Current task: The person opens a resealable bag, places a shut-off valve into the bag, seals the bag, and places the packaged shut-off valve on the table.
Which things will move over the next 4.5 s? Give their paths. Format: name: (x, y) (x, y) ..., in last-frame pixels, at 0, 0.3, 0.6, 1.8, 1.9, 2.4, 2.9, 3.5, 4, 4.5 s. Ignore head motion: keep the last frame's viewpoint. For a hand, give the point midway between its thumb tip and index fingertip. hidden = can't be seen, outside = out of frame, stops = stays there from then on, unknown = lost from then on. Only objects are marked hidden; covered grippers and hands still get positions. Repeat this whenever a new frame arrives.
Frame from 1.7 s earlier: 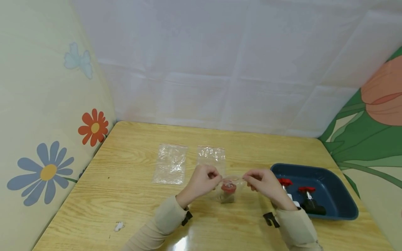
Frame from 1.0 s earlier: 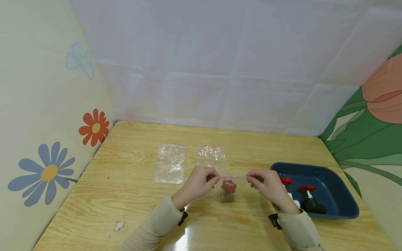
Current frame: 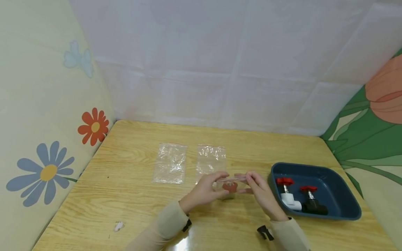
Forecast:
left hand: (231, 186) (230, 187) (230, 185) (222, 174) (222, 174) (224, 175) (224, 176) (226, 179) (227, 180) (229, 182)

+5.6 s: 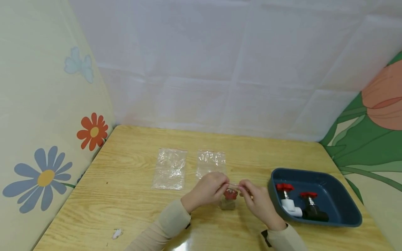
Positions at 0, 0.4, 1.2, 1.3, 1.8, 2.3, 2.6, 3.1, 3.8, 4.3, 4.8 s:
clear resealable bag containing a metal valve with red handwheel: (229, 197) (229, 197) (230, 198) (230, 198) (230, 199) (230, 198) (230, 198) (230, 199) (231, 195) (234, 189) (239, 174)
left hand: (231, 187) (232, 187) (233, 188) (233, 189) (234, 189) (232, 189) (229, 190) (228, 195) (231, 190) (234, 180) (238, 168)
right hand: (241, 190) (240, 190) (240, 189) (240, 190) (239, 190) (243, 193) (246, 195) (244, 197) (238, 191) (242, 183) (247, 167)

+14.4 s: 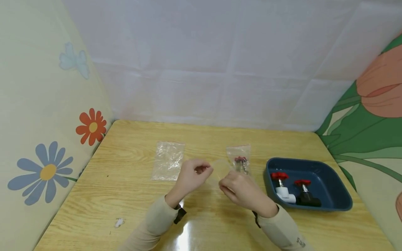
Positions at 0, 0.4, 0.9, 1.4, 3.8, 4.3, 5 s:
black shut-off valve with red handwheel: (306, 195) (306, 195) (306, 195) hidden hidden (308, 190) (304, 179)
right hand: (222, 190) (221, 189) (227, 181) (271, 175) unknown

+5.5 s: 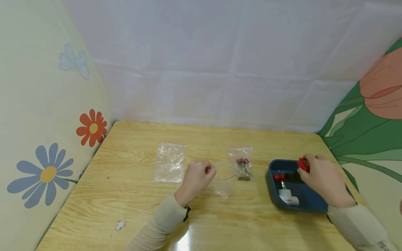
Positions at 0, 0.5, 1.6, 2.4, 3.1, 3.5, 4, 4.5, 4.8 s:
black shut-off valve with red handwheel: (300, 173) (287, 166) (247, 156) (234, 158) (229, 164) (227, 166) (226, 167) stops
right hand: (306, 166) (292, 158) (254, 147) (241, 151) (235, 157) (233, 159) (226, 161) (226, 160) (223, 165)

